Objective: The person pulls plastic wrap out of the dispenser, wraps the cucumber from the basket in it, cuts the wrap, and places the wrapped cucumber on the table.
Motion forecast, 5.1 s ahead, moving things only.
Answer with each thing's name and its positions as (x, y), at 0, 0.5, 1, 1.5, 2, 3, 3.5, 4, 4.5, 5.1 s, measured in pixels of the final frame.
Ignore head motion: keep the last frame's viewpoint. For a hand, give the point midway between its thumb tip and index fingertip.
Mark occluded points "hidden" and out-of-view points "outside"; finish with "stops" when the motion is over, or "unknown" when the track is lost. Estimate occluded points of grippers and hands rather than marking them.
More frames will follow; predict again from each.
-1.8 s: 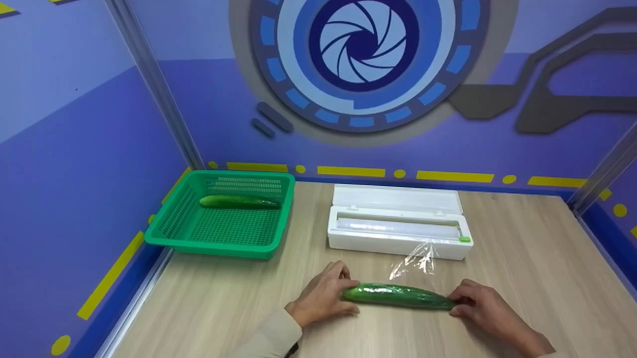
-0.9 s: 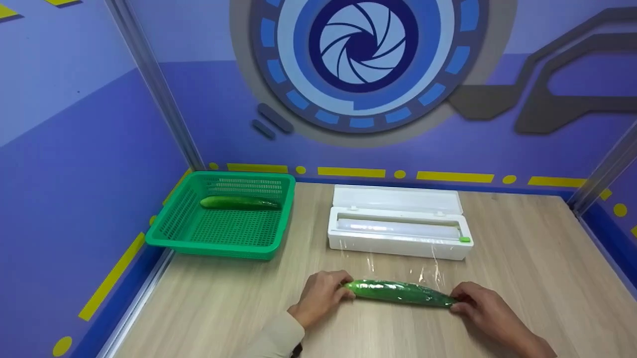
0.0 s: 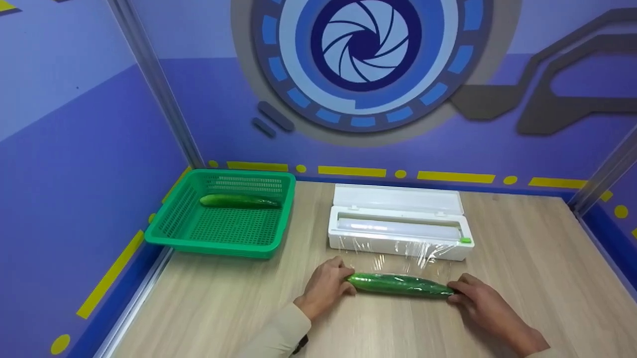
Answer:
green cucumber: (401, 285) (401, 280) (401, 277) (402, 276) (402, 272) (403, 275) stops
left hand: (360, 285) (360, 281) (359, 276) (362, 277) (363, 271) (368, 276) stops
right hand: (449, 295) (451, 289) (449, 284) (450, 282) (450, 278) (449, 278) (447, 281) (464, 258) (462, 241) (463, 241)

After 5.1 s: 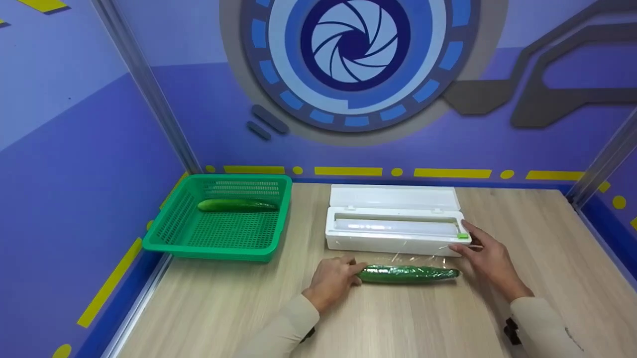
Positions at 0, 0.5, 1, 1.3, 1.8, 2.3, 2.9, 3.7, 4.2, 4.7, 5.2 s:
clear plastic wrap sheet: (402, 259) (407, 260) (408, 260) (417, 266) stops
left hand: (371, 276) (370, 278) (370, 268) (381, 257) (405, 239) (428, 231) (455, 229) (461, 233) (462, 238) (454, 238) (452, 237)

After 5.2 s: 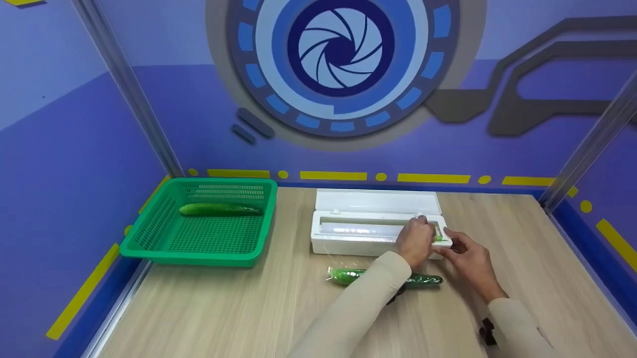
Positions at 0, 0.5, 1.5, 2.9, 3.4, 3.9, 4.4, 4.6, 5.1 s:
clear plastic wrap sheet: (412, 271) (412, 271) (412, 271) (412, 271) (412, 271) (412, 271) (412, 271) (412, 271) (381, 264)
small green cutter slider: (438, 238) (415, 237) hidden (337, 235) hidden hidden hidden hidden hidden
left hand: (434, 241) (414, 239) (414, 240) (341, 237) (330, 237) (329, 236) (321, 235) (331, 236) (335, 242)

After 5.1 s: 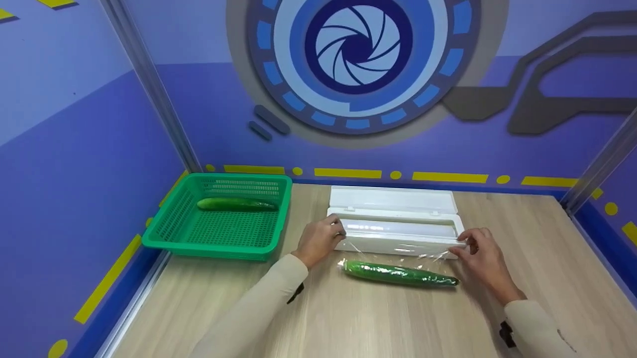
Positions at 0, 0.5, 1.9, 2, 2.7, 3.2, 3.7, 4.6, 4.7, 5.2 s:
clear plastic wrap sheet: (400, 256) (400, 257) (403, 273) (403, 273) (403, 279) (402, 274) stops
left hand: (349, 239) (350, 243) (351, 265) (351, 266) (351, 279) (357, 277) stops
right hand: (458, 247) (455, 260) (462, 285) (462, 289) (457, 303) (453, 291) (446, 282) stops

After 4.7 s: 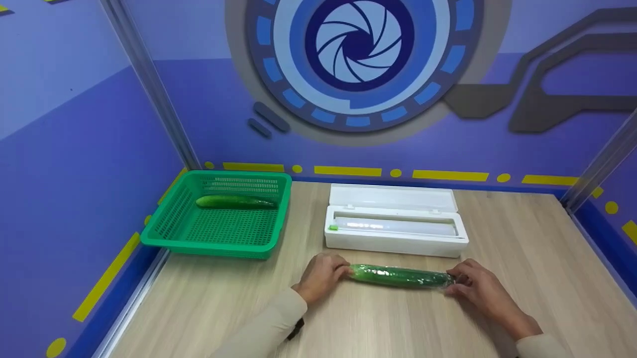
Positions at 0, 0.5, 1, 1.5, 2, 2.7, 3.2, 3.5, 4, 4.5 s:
green cucumber: (399, 276) (398, 274) (397, 274) (396, 271) (396, 272) (396, 273) (396, 274) (396, 274) (402, 276) (422, 278)
clear plastic wrap sheet: (399, 276) (398, 274) (397, 274) (396, 271) (396, 272) (396, 273) (396, 274) (396, 274) (402, 276) (422, 278)
left hand: (356, 272) (356, 272) (354, 268) (355, 271) (355, 269) (356, 270) (355, 267) (355, 269) (361, 269) (379, 274)
right hand: (448, 285) (448, 285) (445, 289) (446, 287) (445, 284) (444, 289) (445, 284) (443, 287) (452, 284) (473, 283)

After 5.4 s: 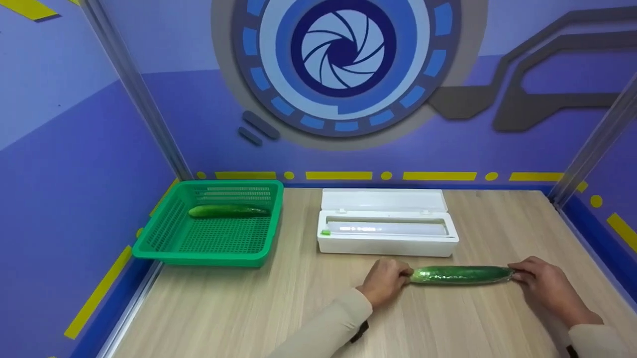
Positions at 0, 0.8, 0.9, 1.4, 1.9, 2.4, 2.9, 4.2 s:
green cucumber: (461, 274) (487, 271) (488, 270) (496, 268) (502, 268) stops
clear plastic wrap sheet: (461, 274) (487, 271) (488, 270) (496, 268) (502, 268) stops
left hand: (415, 279) (439, 273) (440, 273) (447, 270) (453, 272) (454, 271) (438, 266) (336, 230)
right hand: (513, 276) (540, 271) (543, 271) (553, 270) (557, 269) (562, 269) (542, 251) (443, 234)

